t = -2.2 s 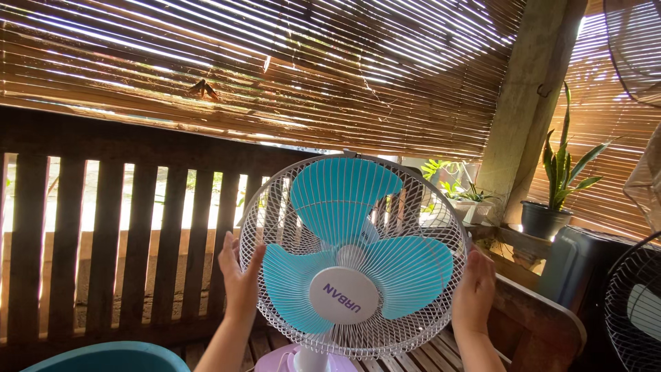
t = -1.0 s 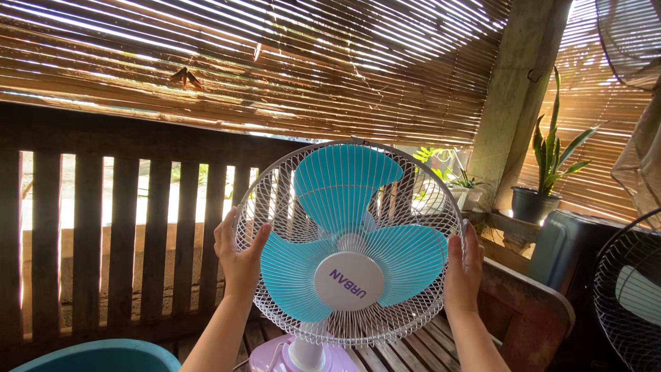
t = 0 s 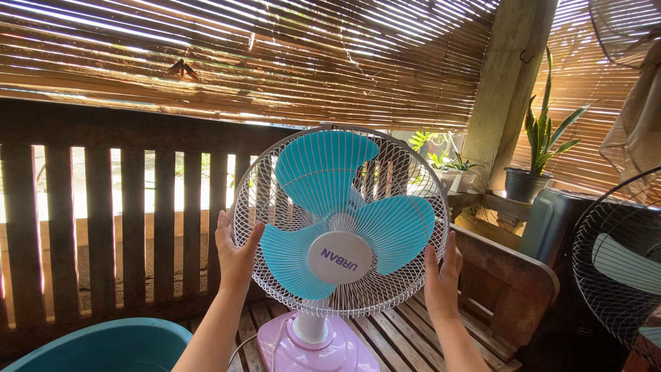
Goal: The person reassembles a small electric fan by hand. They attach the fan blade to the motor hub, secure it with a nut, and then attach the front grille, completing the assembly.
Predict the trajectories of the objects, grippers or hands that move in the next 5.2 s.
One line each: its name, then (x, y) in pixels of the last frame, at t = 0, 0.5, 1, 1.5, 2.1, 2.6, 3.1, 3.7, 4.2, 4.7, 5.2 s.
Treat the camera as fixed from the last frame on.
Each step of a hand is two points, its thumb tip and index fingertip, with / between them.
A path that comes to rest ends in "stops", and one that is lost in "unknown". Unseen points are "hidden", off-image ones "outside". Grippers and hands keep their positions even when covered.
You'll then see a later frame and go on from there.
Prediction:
left hand: (262, 225)/(222, 213) (258, 266)/(219, 252) (241, 359)/(236, 343) (256, 336)/(268, 330) (207, 336)/(239, 307) (188, 353)/(228, 308) (187, 357)/(228, 310) (231, 339)/(248, 327) (266, 354)/(271, 355) outside/(284, 364) outside/(274, 371)
right hand: (430, 248)/(453, 232) (409, 291)/(442, 275) (377, 368)/(411, 346) (360, 339)/(371, 340) (377, 332)/(374, 326) (383, 356)/(365, 325) (388, 360)/(369, 326) (381, 355)/(366, 335) (348, 367)/(344, 369) outside/(330, 361) outside/(320, 363)

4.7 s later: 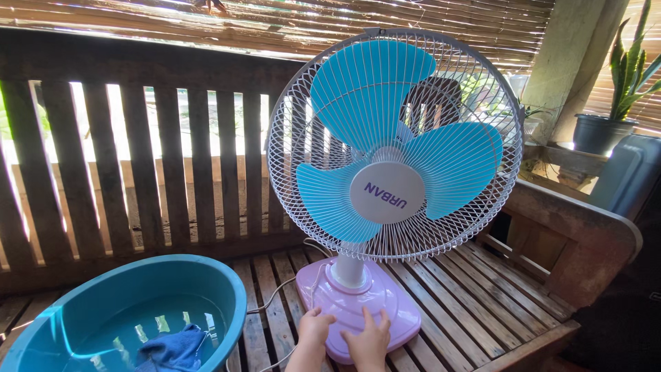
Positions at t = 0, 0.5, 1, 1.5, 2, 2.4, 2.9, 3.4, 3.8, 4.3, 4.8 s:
electric fan with turquoise blades and pink base: (385, 193) (389, 191) (386, 193) (397, 186) (395, 186) (392, 182) (382, 181) (384, 179) (377, 185) stops
left hand: (335, 317)/(319, 306) (342, 336)/(309, 312) (350, 332)/(318, 307) (355, 323)/(325, 302) (356, 322)/(320, 296) (355, 318)/(319, 291) (353, 311)/(317, 285) (348, 306)/(320, 284) (341, 294)/(323, 294) (334, 280)/(326, 280) (310, 264)/(320, 262)
right hand: (341, 332)/(365, 306) (331, 351)/(355, 307) (341, 342)/(360, 306) (345, 339)/(367, 300) (372, 311)/(411, 308) (378, 311)/(412, 318) (372, 306)/(411, 309) (370, 307)/(415, 304) (353, 309)/(398, 295) (348, 292)/(393, 280) (375, 274)/(416, 268)

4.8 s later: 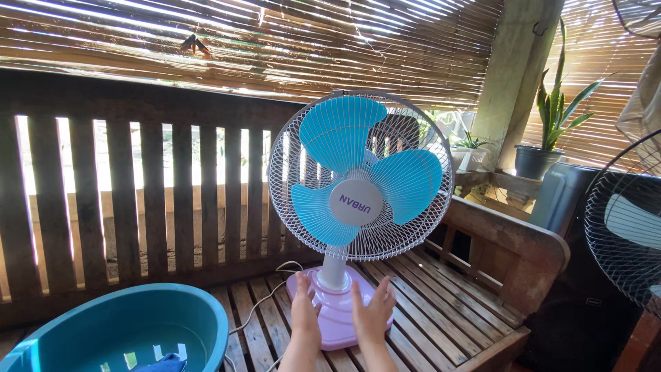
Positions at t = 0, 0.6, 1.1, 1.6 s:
left hand: (297, 277)/(305, 277) (280, 254)/(299, 250) (310, 266)/(321, 266) (444, 301)/(451, 303)
right hand: (355, 284)/(390, 278) (426, 242)/(421, 241) (433, 259)/(433, 270) outside

